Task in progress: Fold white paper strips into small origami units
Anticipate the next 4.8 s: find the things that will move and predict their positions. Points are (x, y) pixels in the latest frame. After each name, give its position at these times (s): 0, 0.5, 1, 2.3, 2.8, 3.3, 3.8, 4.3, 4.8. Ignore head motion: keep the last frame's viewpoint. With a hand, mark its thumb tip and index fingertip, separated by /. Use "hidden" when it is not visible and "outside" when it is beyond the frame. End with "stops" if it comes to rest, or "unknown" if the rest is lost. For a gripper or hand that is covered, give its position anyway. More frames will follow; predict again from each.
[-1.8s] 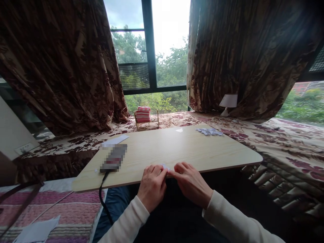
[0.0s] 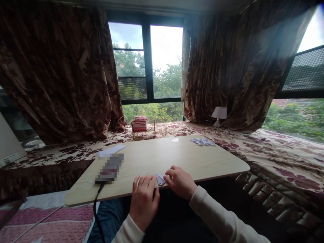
small folded white origami unit: (160, 180) (159, 180) (160, 177) (172, 186) (172, 185) (173, 199) (172, 202) (176, 199) (174, 186)
left hand: (156, 188)/(159, 179) (154, 188)/(156, 181) (157, 182)/(161, 183) (162, 190)/(168, 184) (163, 187)/(164, 188) (151, 185)/(160, 175) (161, 191)/(166, 192) (157, 190)/(162, 192) (166, 191)/(167, 184)
right hand: (166, 177)/(166, 178) (163, 182)/(164, 180) (164, 179)/(168, 180) (173, 181)/(171, 189) (172, 180)/(170, 187) (174, 196)/(174, 203) (176, 201)/(174, 205) (177, 195)/(175, 203) (175, 182)/(170, 186)

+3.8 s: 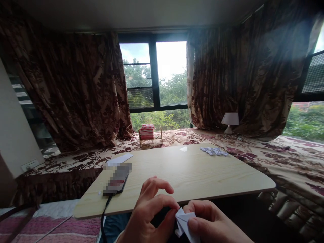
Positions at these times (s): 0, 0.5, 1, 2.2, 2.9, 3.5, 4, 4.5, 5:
small folded white origami unit: (185, 224) (190, 221) (187, 204) (183, 202) (188, 214) (164, 193) (169, 195) (165, 188) (167, 189)
left hand: (173, 210)/(179, 212) (168, 208)/(174, 212) (179, 210)/(179, 202) (172, 203)/(177, 203) (170, 205)/(172, 208) (153, 190)/(156, 196) (159, 193)/(158, 198) (156, 187)/(154, 190) (156, 189)/(155, 191)
right hand: (190, 224)/(188, 228) (191, 216)/(189, 225) (188, 200)/(182, 204) (185, 197)/(180, 203) (187, 216)/(194, 224) (191, 205)/(191, 200) (180, 187)/(179, 193) (174, 205)/(178, 202) (179, 198)/(178, 203)

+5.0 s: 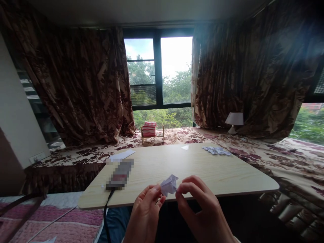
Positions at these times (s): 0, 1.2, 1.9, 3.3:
small folded white origami unit: (169, 185) (167, 190) (169, 202) (170, 188)
left hand: (158, 184)/(157, 186) (159, 184)/(157, 187) (161, 188)/(159, 196) (160, 179)/(155, 188)
right hand: (181, 194)/(179, 199) (191, 186)/(185, 182) (188, 201)/(177, 205) (195, 195)/(192, 189)

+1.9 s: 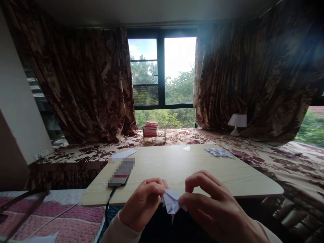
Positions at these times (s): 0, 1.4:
small folded white origami unit: (172, 202) (172, 188)
left hand: (164, 188)/(161, 196) (162, 179)/(158, 187)
right hand: (191, 202)/(180, 205) (198, 196)/(195, 190)

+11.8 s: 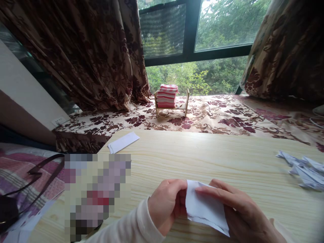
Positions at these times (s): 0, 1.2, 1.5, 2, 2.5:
white paper strip with printed text: (205, 207) (209, 212) (219, 217) (206, 185) (210, 188)
left hand: (193, 182)/(203, 192) (205, 185)/(205, 195) (213, 194)/(211, 201) (201, 181)/(198, 181) (205, 185)/(200, 186)
right hand: (217, 200)/(198, 190) (211, 195)/(207, 197) (214, 187)/(210, 186) (221, 187)/(222, 176) (218, 185)/(216, 185)

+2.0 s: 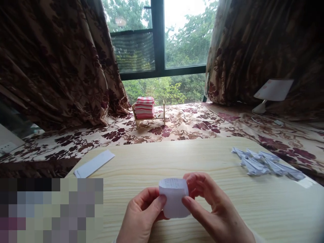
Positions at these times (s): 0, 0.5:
right hand: (186, 197)/(187, 185) (184, 195)/(183, 196)

